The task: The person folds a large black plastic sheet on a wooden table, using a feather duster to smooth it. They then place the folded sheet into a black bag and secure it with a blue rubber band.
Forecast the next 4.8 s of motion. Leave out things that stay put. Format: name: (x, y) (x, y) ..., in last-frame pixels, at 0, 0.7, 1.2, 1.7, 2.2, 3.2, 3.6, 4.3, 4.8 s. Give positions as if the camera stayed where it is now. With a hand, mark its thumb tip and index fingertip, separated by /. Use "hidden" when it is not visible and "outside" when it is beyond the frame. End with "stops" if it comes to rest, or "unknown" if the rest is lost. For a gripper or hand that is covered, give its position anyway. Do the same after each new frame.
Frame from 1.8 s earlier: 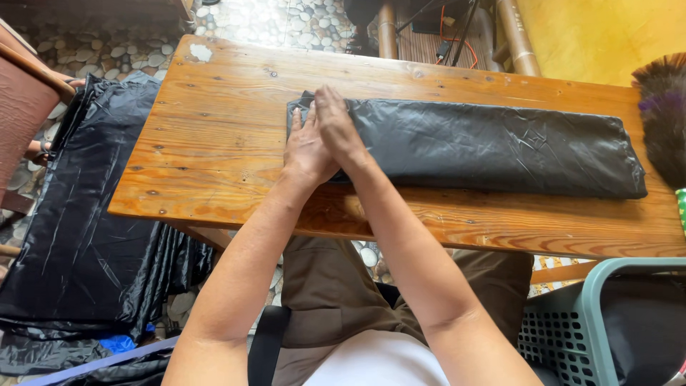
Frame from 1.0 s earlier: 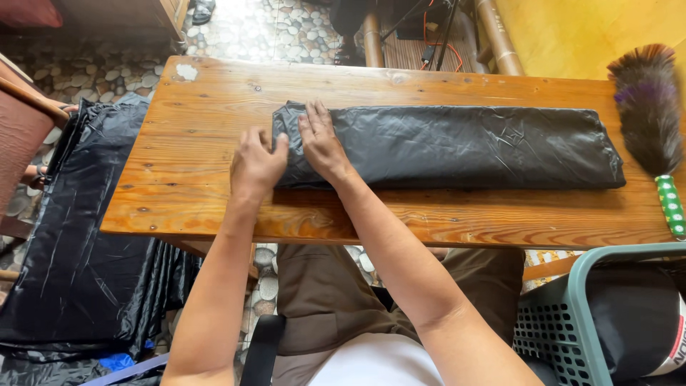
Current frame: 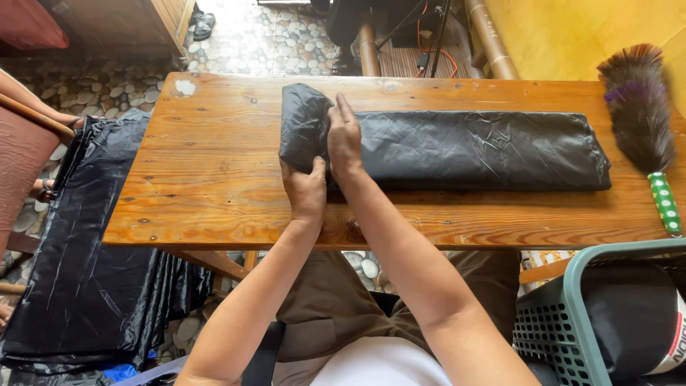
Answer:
folded black plastic sheet: (445, 149) (456, 146) (456, 142) (457, 145) (457, 144) (457, 148) (459, 146) (451, 145) (446, 148)
left hand: (321, 156)/(296, 141) (342, 167)/(335, 122) (345, 183)/(342, 132) (353, 181)/(348, 138) (382, 125)/(371, 109) (374, 137)/(369, 115) (377, 139)/(376, 109) (411, 147)/(396, 120) (409, 147)/(394, 122)
right hand: (332, 109)/(338, 90) (372, 117)/(366, 107) (371, 121)/(374, 105) (354, 133)/(359, 111) (361, 142)/(364, 114) (377, 139)/(371, 118) (390, 142)/(396, 125) (443, 136)/(451, 120) (510, 137)/(523, 123)

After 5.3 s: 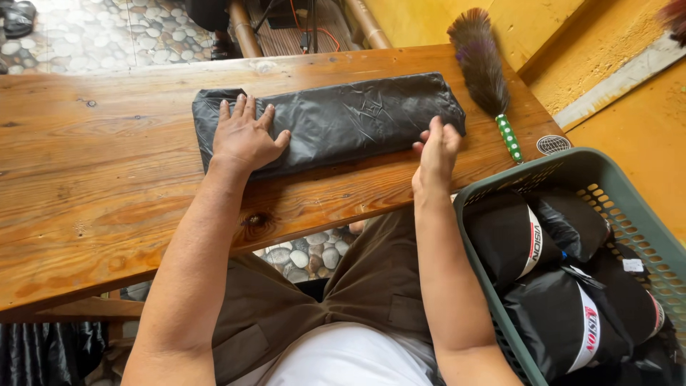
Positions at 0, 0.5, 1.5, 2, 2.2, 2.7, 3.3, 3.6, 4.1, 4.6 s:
folded black plastic sheet: (327, 124) (328, 121) (334, 116) (285, 120) (284, 118) (278, 118) stops
left hand: (291, 130)/(271, 106) (289, 128)/(271, 105) (288, 129)/(270, 105) (291, 138)/(264, 95) (287, 145)/(250, 97) (247, 152)/(222, 97) (257, 156)/(238, 104) (270, 160)/(246, 108) (284, 154)/(252, 113) (289, 158)/(257, 123)
right hand: (439, 116)/(435, 125) (413, 123)/(411, 131) (377, 115)/(388, 106) (321, 142)/(298, 100) (322, 145)/(297, 104) (318, 141)/(292, 108) (314, 143)/(279, 126) (308, 147)/(274, 131) (279, 161)/(266, 139) (282, 160)/(275, 129)

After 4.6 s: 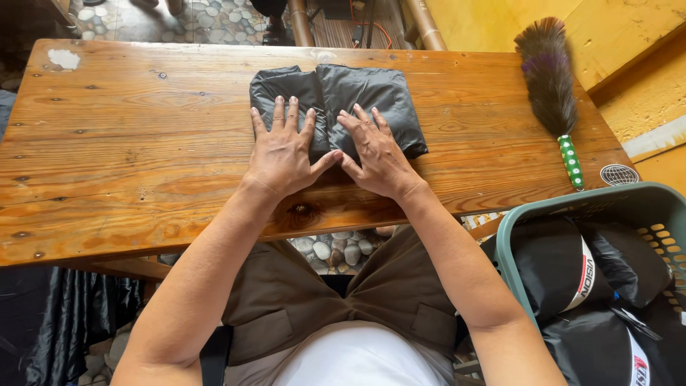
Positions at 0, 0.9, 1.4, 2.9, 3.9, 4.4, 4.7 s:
folded black plastic sheet: (334, 109) (334, 108) (332, 112) (337, 105) (293, 106) (296, 101) (297, 91)
left hand: (341, 154)/(313, 114) (326, 163)/(310, 107) (326, 161)/(317, 115) (323, 134)/(324, 107) (264, 72)/(274, 77) (281, 87)/(266, 103) (278, 77)/(256, 70)
right hand: (333, 155)/(331, 123) (329, 127)/(322, 105) (331, 122)/(328, 96) (346, 122)/(378, 103) (315, 147)/(295, 109) (319, 151)/(287, 121) (316, 138)/(332, 85)

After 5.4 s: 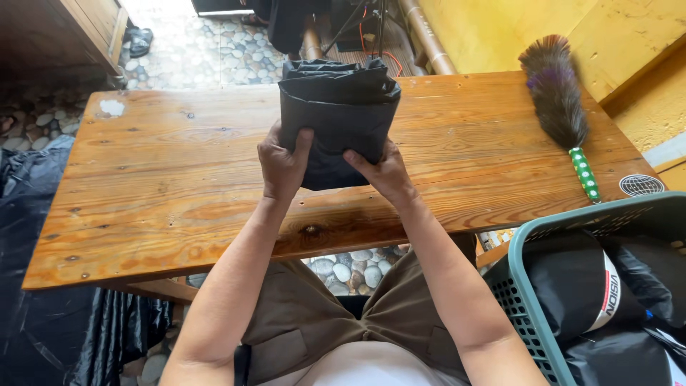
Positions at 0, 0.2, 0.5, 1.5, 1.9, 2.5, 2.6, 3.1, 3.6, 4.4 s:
folded black plastic sheet: (338, 124) (334, 122) (334, 127) (335, 134) (336, 143) (358, 134) (361, 131) (352, 153) (355, 167) (355, 151)
left hand: (309, 125)/(300, 133) (310, 122)/(295, 134) (306, 126)/(299, 135) (319, 133)/(309, 135) (327, 141)/(309, 147) (322, 131)/(298, 111) (317, 128)/(301, 116) (313, 122)/(309, 127) (326, 135)/(317, 132) (342, 167)/(321, 173)
right hand: (340, 153)/(354, 130) (341, 143)/(401, 76) (341, 146)/(366, 78) (350, 113)/(370, 106) (336, 98)/(358, 102) (383, 76)/(398, 101) (399, 80)/(406, 109) (397, 110)/(394, 134) (329, 125)/(345, 123) (345, 104)/(357, 118)

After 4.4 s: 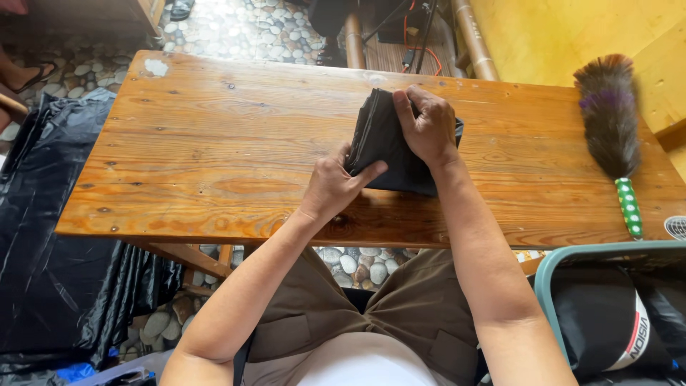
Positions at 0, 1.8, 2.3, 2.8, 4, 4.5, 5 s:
folded black plastic sheet: (399, 145) hidden hidden (355, 135) (401, 153) (403, 148) (395, 138)
black bag with blue trim: hidden outside outside outside (234, 116) (222, 112) (243, 108)
left hand: (385, 159)/(360, 162) outside outside outside (310, 138)/(311, 132) (281, 109)/(288, 93) (288, 77)/(292, 75)

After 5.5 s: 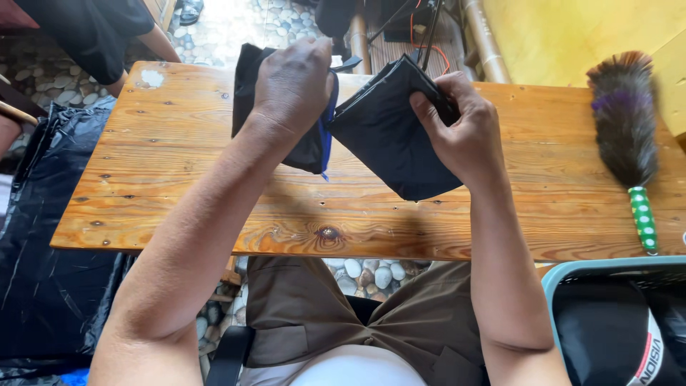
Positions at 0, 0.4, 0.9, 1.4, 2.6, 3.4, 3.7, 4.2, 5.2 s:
folded black plastic sheet: (399, 132) (404, 128) (395, 116) (387, 132) (379, 150) (372, 163) (371, 166) (380, 152) (370, 157)
black bag with blue trim: (277, 110) (289, 95) (300, 96) (288, 32) (318, 35) (301, 56) (297, 55) (326, 36) (336, 46)
left hand: (321, 70)/(320, 67) (322, 55)/(332, 52) (358, 63)/(345, 59) (369, 57)/(368, 56) (356, 95)/(369, 70) (352, 101)/(364, 87) (369, 101)/(379, 88) (354, 95)/(294, 67) (354, 130)/(333, 106)
right hand: (415, 98)/(426, 102) (434, 103)/(445, 85) (418, 106)/(436, 79) (385, 110)/(397, 89) (372, 115)/(382, 94) (364, 118)/(374, 103) (376, 120)/(383, 119) (397, 101)/(413, 69) (387, 162)/(409, 98)

